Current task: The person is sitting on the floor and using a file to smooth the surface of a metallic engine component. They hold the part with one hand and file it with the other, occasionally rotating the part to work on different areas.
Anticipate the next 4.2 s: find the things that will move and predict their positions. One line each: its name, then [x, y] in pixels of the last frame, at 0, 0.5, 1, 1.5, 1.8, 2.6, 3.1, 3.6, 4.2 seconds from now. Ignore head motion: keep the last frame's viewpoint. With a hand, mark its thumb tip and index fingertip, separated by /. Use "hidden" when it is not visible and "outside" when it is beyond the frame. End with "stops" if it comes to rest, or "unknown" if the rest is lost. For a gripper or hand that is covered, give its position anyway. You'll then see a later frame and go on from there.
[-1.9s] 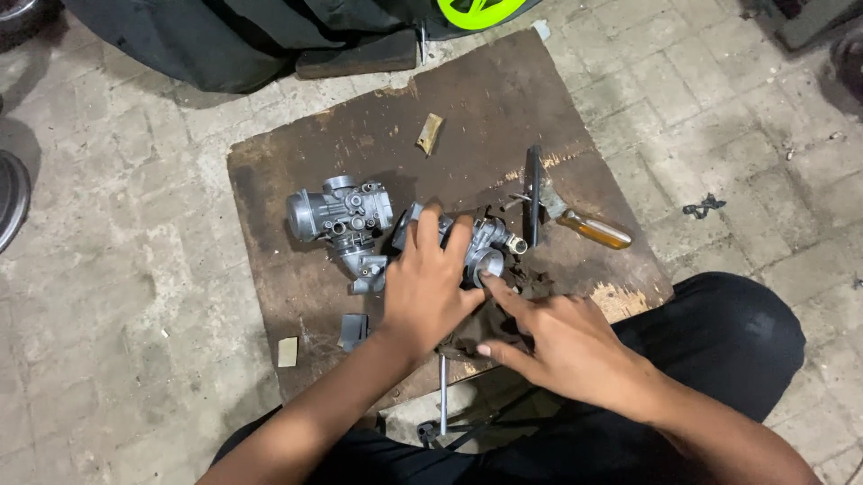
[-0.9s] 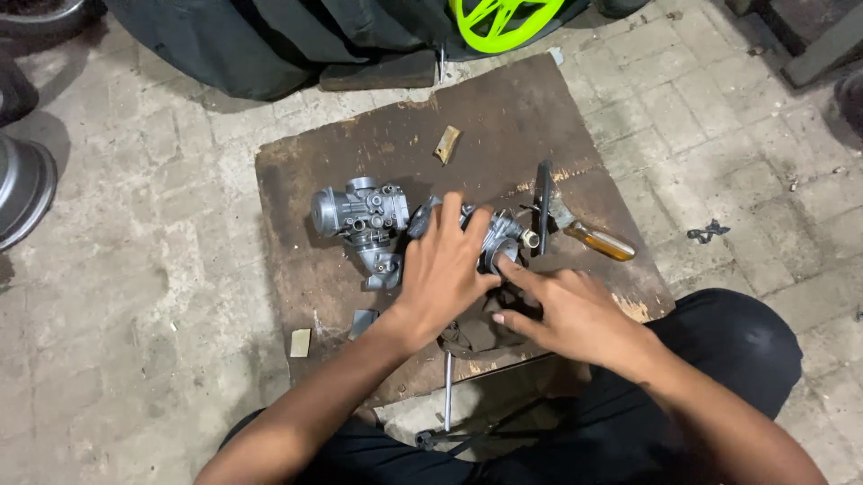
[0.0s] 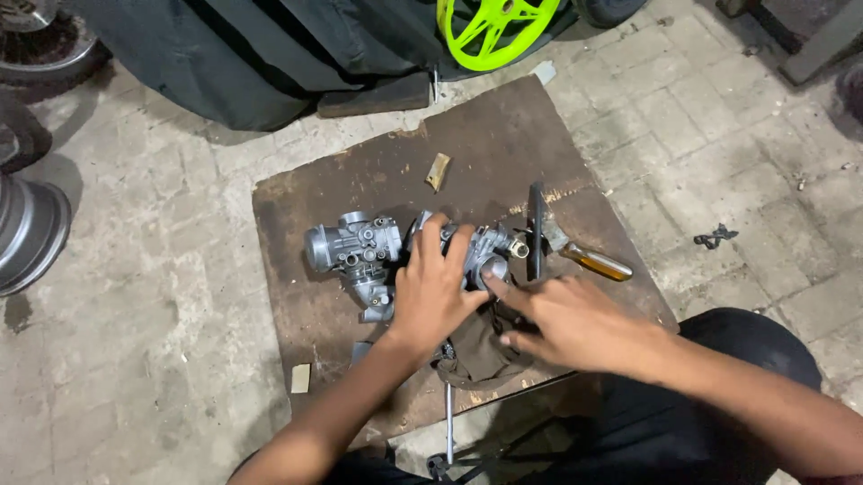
left hand: [482, 289]/[467, 233] [481, 293]/[462, 218] stops
right hand: [503, 327]/[493, 280] [515, 325]/[497, 277] [500, 352]/[500, 301] [501, 344]/[492, 288] [503, 348]/[493, 288] [500, 357]/[492, 291] [504, 365]/[490, 288] [519, 317]/[498, 280] [515, 329]/[498, 283]

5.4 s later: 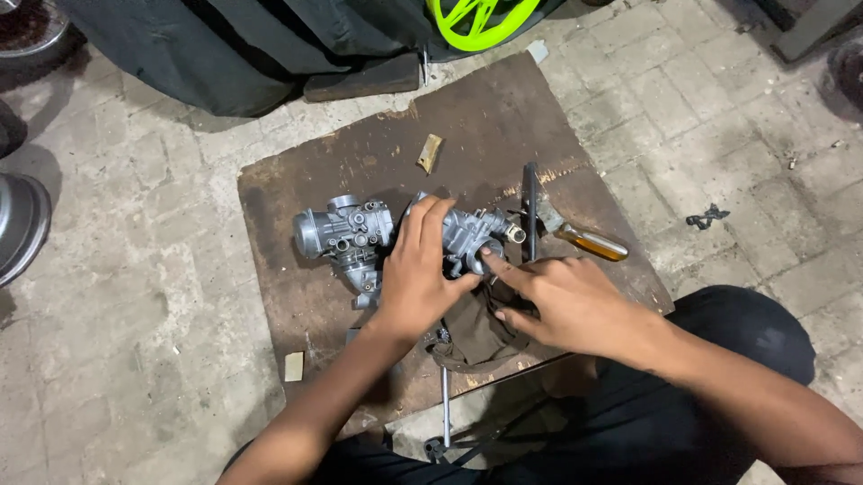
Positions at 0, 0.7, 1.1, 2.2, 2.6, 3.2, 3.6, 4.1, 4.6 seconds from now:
right hand: [508, 307]/[494, 258] [514, 308]/[499, 261] [518, 305]/[501, 254] [501, 296]/[488, 254] [510, 312]/[494, 263] [505, 314]/[486, 263] [491, 347]/[481, 271] [522, 297]/[502, 243] [486, 343]/[470, 308]

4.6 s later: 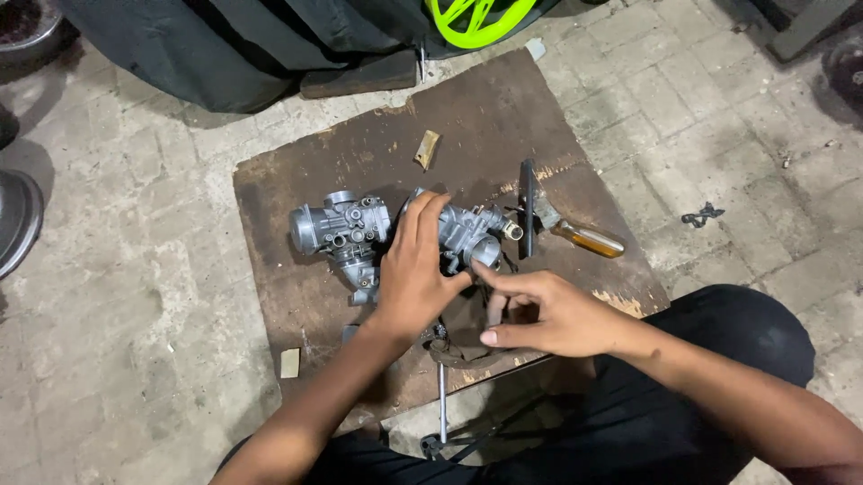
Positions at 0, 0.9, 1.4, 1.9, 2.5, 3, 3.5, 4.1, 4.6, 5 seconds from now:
small dark piece of sandpaper: [475, 264] [477, 256] [490, 250] [480, 269] [495, 267] [508, 254] [489, 268] [489, 271] [514, 254] [504, 257]
left hand: [469, 270]/[446, 198] [468, 270]/[444, 201] [476, 271]/[444, 205] [471, 267]/[441, 210] [473, 269]/[442, 175] [478, 279]/[442, 185] [469, 279]/[446, 204] [472, 277]/[449, 205] [465, 277]/[447, 184] [460, 282]/[468, 188]
right hand: [484, 341]/[468, 305] [484, 309]/[468, 260] [505, 295]/[493, 250] [488, 327]/[474, 275] [504, 271]/[501, 265] [513, 260]/[509, 256] [495, 272]/[493, 276] [498, 276]/[489, 274] [521, 263]/[512, 260] [512, 263]/[508, 257]

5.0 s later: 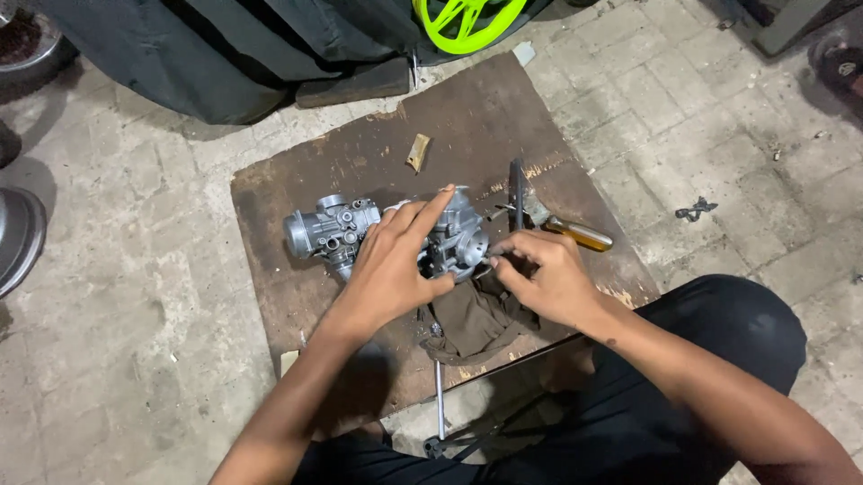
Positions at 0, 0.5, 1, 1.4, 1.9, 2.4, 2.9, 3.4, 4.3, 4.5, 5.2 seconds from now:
small dark piece of sandpaper: [491, 255] [479, 253] [474, 257] [477, 256] [473, 259] [471, 260] [476, 257] [473, 260] [469, 251] [466, 257] [474, 262]
left hand: [450, 280]/[453, 189] [456, 257]/[461, 209] [455, 250]/[474, 203] [473, 220]/[479, 202] [466, 227]/[478, 206] [463, 227]/[477, 202] stops
right hand: [499, 260]/[495, 255] [490, 253]/[478, 253] [486, 275]/[473, 257] [493, 287]/[471, 259] [503, 296]/[473, 261] [494, 314]/[469, 264] [505, 289]/[473, 258] [493, 302]/[469, 260] [501, 276]/[472, 252] [495, 289]/[469, 263] [486, 277]/[478, 262]

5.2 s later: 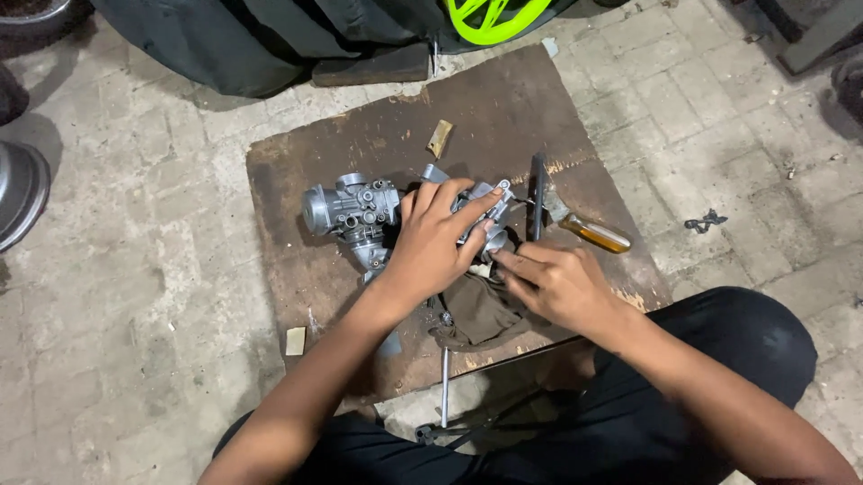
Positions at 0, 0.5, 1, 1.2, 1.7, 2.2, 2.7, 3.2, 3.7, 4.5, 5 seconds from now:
small dark piece of sandpaper: [495, 256] [491, 262] [494, 258] [501, 251] [497, 253] [508, 244] [511, 250] [502, 256] [512, 249] [500, 262] [503, 251]
left hand: [487, 224]/[498, 195] [487, 225]/[499, 199] [486, 225]/[501, 196] [486, 225]/[501, 195] [487, 227]/[500, 197] [493, 227]/[497, 193] [493, 224]/[498, 193] [496, 221]/[499, 194] [507, 243]/[495, 187] [479, 266]/[485, 205] [474, 266]/[479, 220]
right hand: [506, 272]/[498, 257] [495, 263]/[501, 266] [498, 257]/[497, 266] [503, 243]/[511, 257] [501, 252]/[499, 257] [512, 242]/[510, 247] [518, 248]/[513, 251] [505, 252]/[502, 260] [513, 248]/[513, 254] [503, 260]/[498, 262] [509, 249]/[503, 255]

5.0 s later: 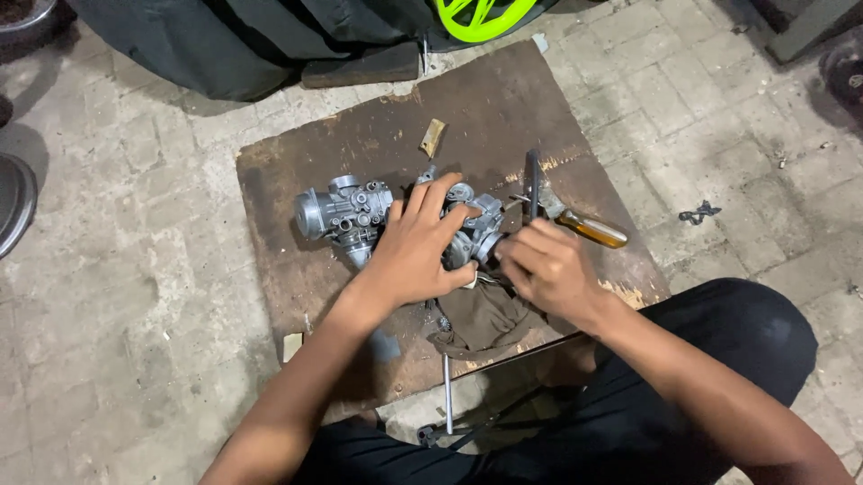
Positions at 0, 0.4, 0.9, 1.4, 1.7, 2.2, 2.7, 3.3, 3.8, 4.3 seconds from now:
silver carburetor with round intake and brass fitting: [461, 221] [459, 221] [460, 222] [458, 227] [460, 221] [472, 210] [468, 210] [470, 214] [476, 213] [480, 216]
small dark piece of sandpaper: [498, 251] [497, 247] [493, 255] [494, 251] [494, 246] [503, 235] [504, 241] [508, 234] [509, 224] [518, 236]
left hand: [468, 266]/[472, 219] [461, 267]/[470, 218] [460, 263]/[468, 219] [464, 250]/[465, 199] [475, 248]/[474, 196] [494, 213]/[485, 177] [495, 198]/[495, 159] [493, 200]/[493, 166] [497, 202]/[499, 167] [494, 207]/[507, 173]
right hand: [504, 248]/[498, 254] [503, 248]/[504, 256] [496, 257]/[502, 267] [499, 249]/[497, 252] [497, 250]/[499, 248] [508, 237]/[508, 238] [511, 246]/[507, 243] [511, 237]/[510, 240] [501, 235]/[521, 230] [525, 234]/[522, 235]

